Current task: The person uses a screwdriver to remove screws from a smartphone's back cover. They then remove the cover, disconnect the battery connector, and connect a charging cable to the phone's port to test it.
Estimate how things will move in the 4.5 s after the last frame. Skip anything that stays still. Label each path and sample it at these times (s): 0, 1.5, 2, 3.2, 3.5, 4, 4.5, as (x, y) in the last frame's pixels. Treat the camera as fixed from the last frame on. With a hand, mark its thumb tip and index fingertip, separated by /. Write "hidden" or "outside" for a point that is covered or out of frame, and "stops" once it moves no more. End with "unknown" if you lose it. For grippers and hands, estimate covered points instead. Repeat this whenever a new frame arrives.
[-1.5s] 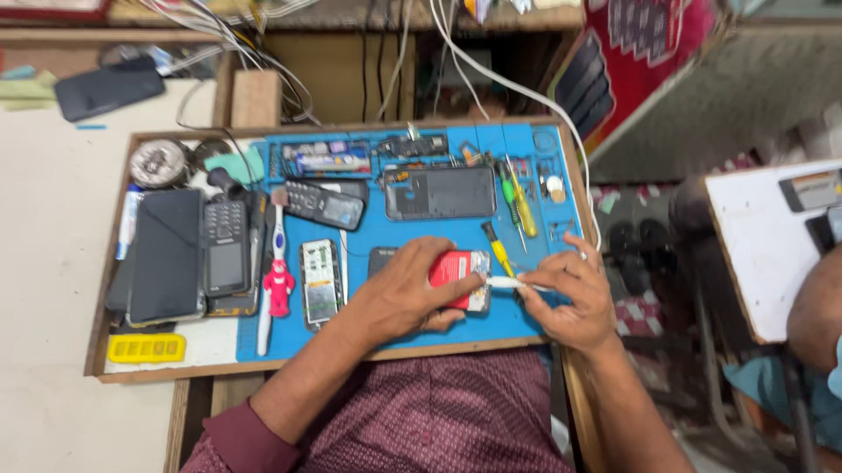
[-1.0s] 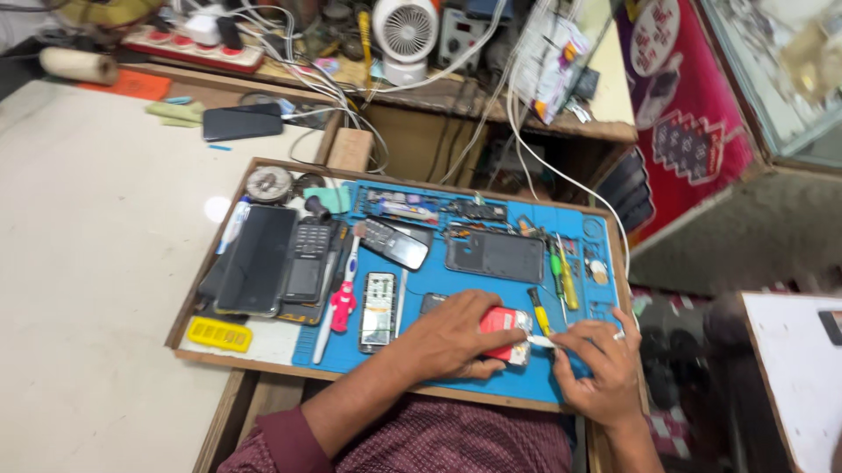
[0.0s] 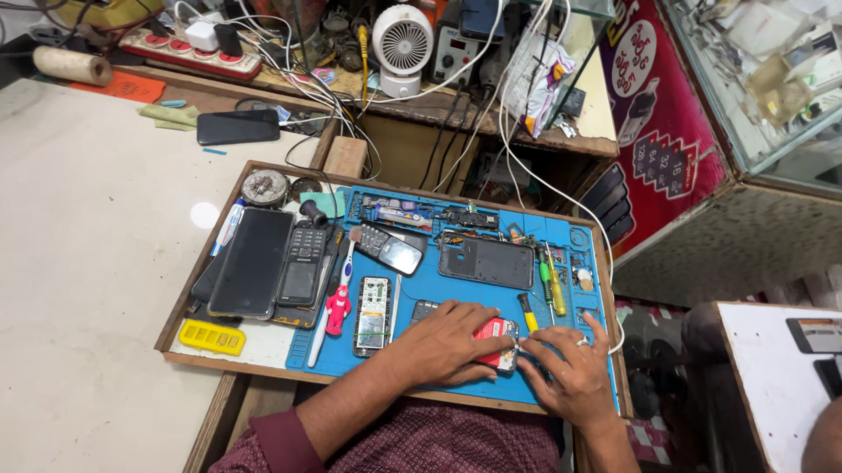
right hand: (519, 360)/(524, 345) (528, 354)/(527, 343) stops

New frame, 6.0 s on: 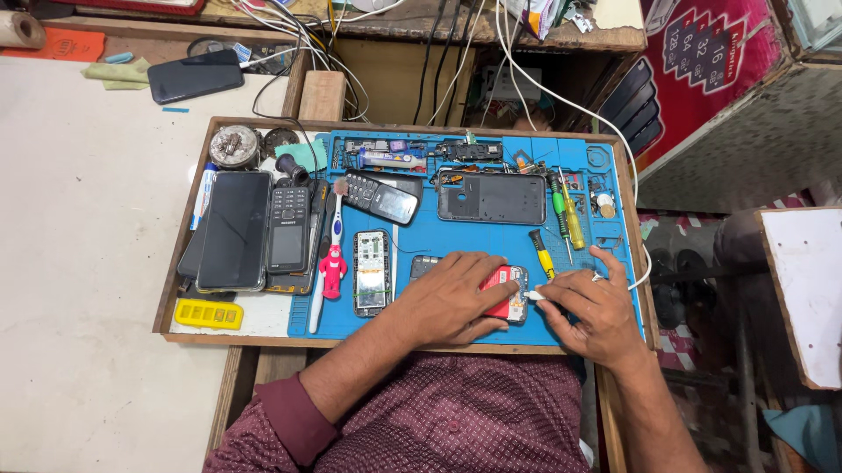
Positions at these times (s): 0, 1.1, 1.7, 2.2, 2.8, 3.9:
opened smartphone with red battery: (471, 289) (472, 290) (474, 291) (474, 289) (470, 288) (483, 263)
white charging cable: (534, 296) (536, 297) (540, 297) (538, 294) (531, 289) (564, 265)
left hand: (505, 330)/(513, 285) (506, 330)/(514, 286) (508, 332)/(518, 284) (508, 329)/(518, 282) (506, 331)/(522, 265) (438, 266)/(438, 239)
right hand: (540, 303)/(541, 293) (541, 304)/(540, 292) (543, 308)/(547, 289) (535, 317)/(542, 291) (526, 305)/(517, 296) (536, 277)/(541, 258)

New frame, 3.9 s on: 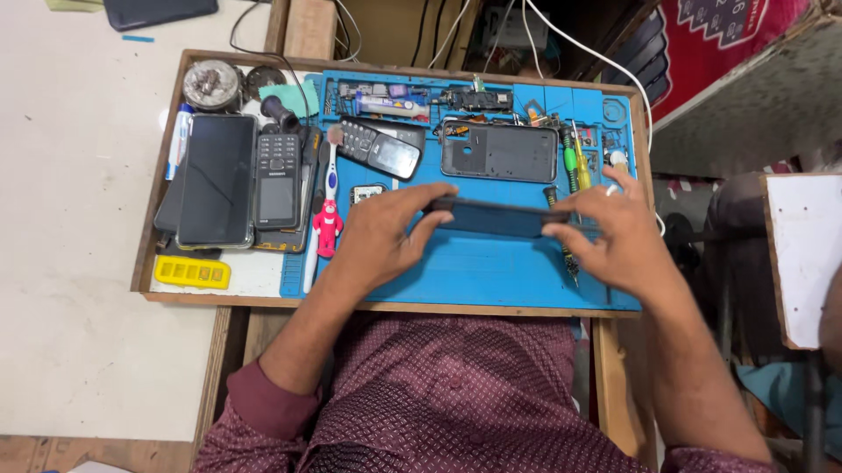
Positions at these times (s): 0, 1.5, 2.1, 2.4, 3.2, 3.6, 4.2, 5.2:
opened smartphone with red battery: (495, 218) (484, 219) (484, 221) (485, 222) (486, 225) (497, 217) (493, 247) (493, 243)
left hand: (447, 219)/(449, 190) (427, 192)/(441, 174) (427, 192)/(441, 175) (427, 195)/(436, 177) (430, 198)/(432, 191) (436, 227)/(449, 207) (506, 287)/(533, 210) (507, 273)/(544, 217)
right hand: (548, 236)/(555, 215) (550, 223)/(539, 195) (551, 227)/(541, 198) (552, 227)/(543, 199) (554, 230)/(543, 202) (565, 232)/(566, 216) (554, 248)/(548, 255) (581, 217)/(573, 224)

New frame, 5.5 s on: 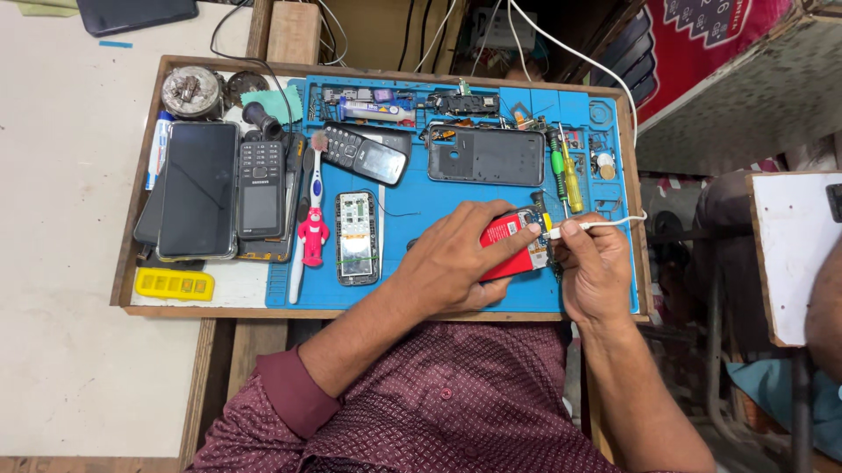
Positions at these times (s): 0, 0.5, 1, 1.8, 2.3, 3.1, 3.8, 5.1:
white charging cable: (558, 233) (555, 236) (551, 238) (550, 237) (551, 240) (551, 243) (550, 244) (552, 255)
left hand: (502, 282)/(534, 227) (498, 285)/(533, 234) (498, 288)/(532, 236) (498, 289)/(531, 236) (497, 289)/(533, 238) (497, 288)/(535, 243) (498, 290)/(535, 244) (489, 296)/(532, 251)
right hand: (570, 226)/(564, 231) (563, 231)/(559, 237) (558, 234)/(553, 240) (559, 233)/(551, 237) (566, 234)/(558, 233) (561, 237)/(557, 239) (556, 239)/(552, 239) (566, 259)/(569, 248)

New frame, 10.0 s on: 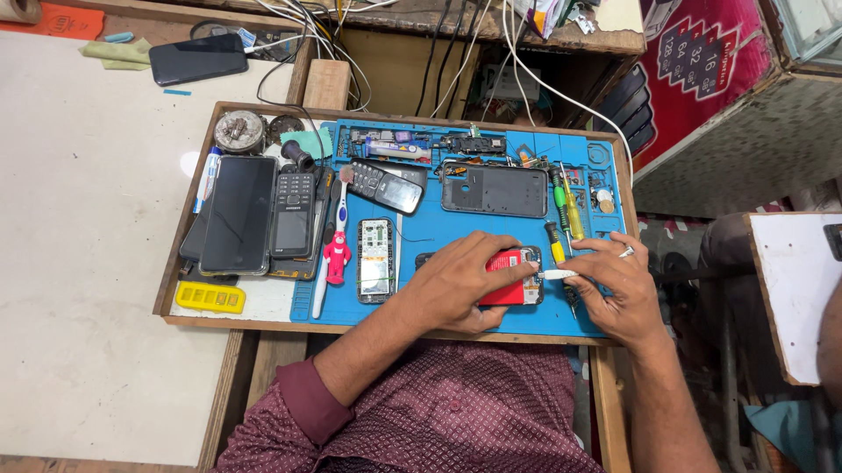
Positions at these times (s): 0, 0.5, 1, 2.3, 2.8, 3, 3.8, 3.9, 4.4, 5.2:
opened smartphone with red battery: (480, 277) (505, 284) (508, 282) (488, 287) (487, 287) (487, 289) (482, 287) (482, 286) (480, 280) (477, 276)
white charging cable: (556, 275) (568, 242) (568, 237) (555, 279) (554, 281) (553, 282) (548, 292) (548, 292) (549, 285) (547, 278)
left hand: (499, 312)/(535, 267) (533, 319)/(538, 247) (536, 315)/(537, 241) (509, 326)/(538, 274) (506, 327)/(536, 275) (506, 328)/(537, 276) (498, 326)/(537, 285) (499, 326)/(537, 285) (495, 318)/(536, 276) (496, 318)/(533, 270)
right hand: (564, 278)/(564, 267) (598, 250)/(605, 232) (587, 255)/(593, 234) (558, 282)/(558, 271) (555, 284)/(556, 273) (557, 287)/(556, 274) (549, 298)/(549, 286) (548, 297)/(548, 285) (550, 294)/(550, 278) (549, 283)/(555, 277)

